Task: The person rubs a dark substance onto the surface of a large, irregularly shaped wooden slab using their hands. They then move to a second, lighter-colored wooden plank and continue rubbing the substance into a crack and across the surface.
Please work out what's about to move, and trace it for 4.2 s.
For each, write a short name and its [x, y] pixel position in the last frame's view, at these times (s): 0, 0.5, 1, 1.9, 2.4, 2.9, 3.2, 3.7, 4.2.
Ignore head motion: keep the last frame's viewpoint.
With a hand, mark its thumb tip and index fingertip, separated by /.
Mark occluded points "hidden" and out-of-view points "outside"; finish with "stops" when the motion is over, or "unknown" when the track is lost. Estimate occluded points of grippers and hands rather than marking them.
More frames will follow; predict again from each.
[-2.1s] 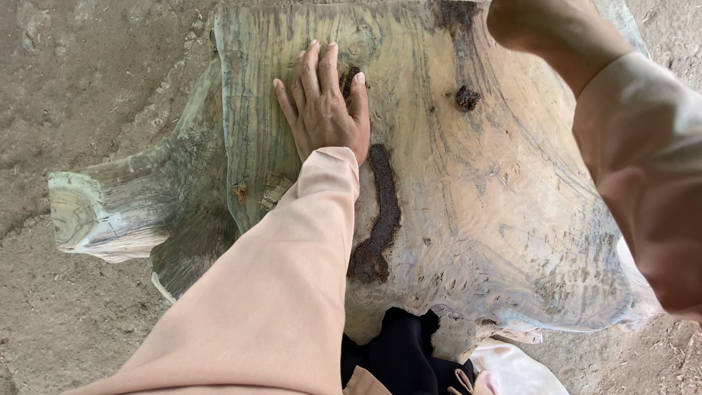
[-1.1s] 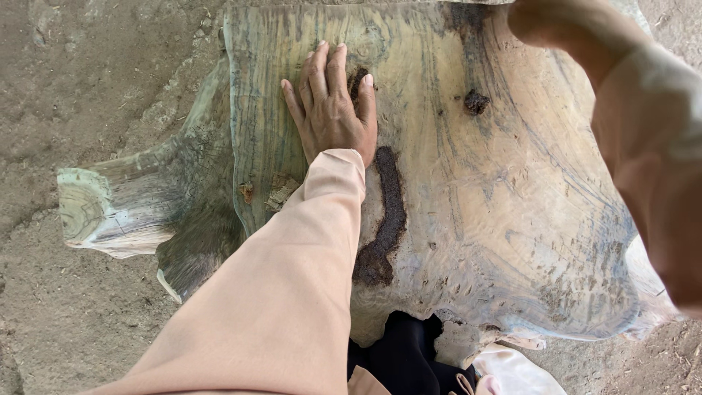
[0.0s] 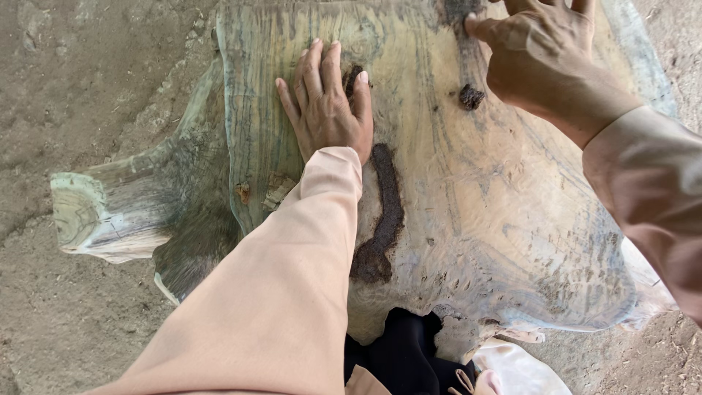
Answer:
dark lump of wood putty: [471, 97] [471, 97] [471, 97] [436, 113] [479, 257] outside outside outside outside
left hand: [360, 75]/[335, 43] [359, 77]/[334, 43] [359, 79]/[334, 46] [358, 85]/[314, 53] unknown
right hand: [525, 36]/[460, 9] [520, 25]/outside [516, 56]/[501, 34] [434, 111]/[449, 100] unknown

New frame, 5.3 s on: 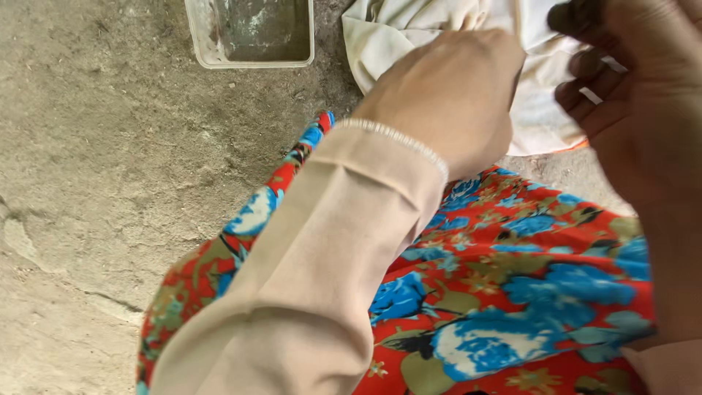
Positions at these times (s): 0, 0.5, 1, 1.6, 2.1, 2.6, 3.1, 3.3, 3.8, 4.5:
dark lump of wood putty: [581, 11] [520, 305] hidden hidden hidden hidden hidden hidden hidden hidden
left hand: [479, 101]/[487, 89] [432, 337]/[428, 332] unknown
right hand: outside/[593, 8] [538, 299]/[513, 290] unknown

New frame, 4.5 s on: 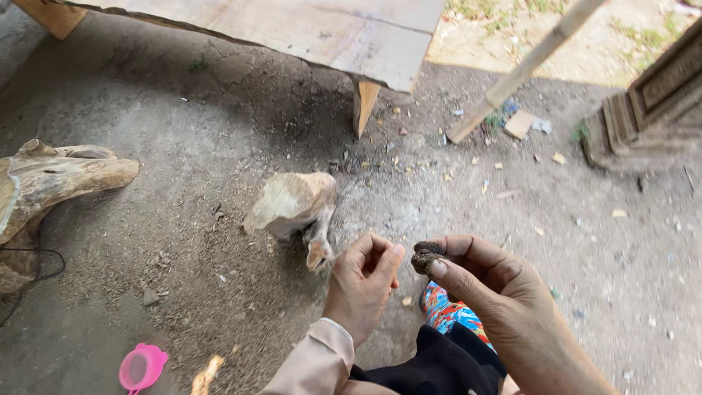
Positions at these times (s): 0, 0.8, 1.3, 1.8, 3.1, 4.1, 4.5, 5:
dark lump of wood putty: [427, 259] outside outside outside outside outside hidden hidden
left hand: [399, 250]/[395, 263] [397, 36]/[393, 49] outside outside outside/[365, 5] [356, 9]/[341, 15] [348, 31]/[334, 38] unknown
right hand: [438, 263]/[424, 252] outside outside outside outside outside outside unknown

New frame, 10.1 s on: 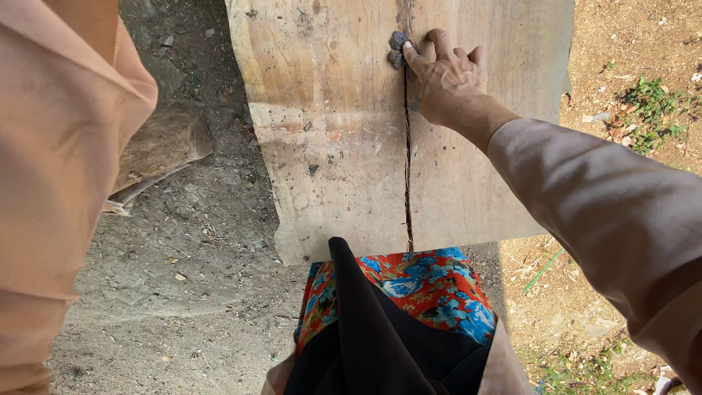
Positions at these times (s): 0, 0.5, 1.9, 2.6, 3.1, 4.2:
right hand: [435, 94]/[407, 49] [434, 94]/[405, 48] [434, 98]/[407, 46] [422, 96]/[404, 57] [433, 96]/[415, 58] [426, 71]/[404, 33]

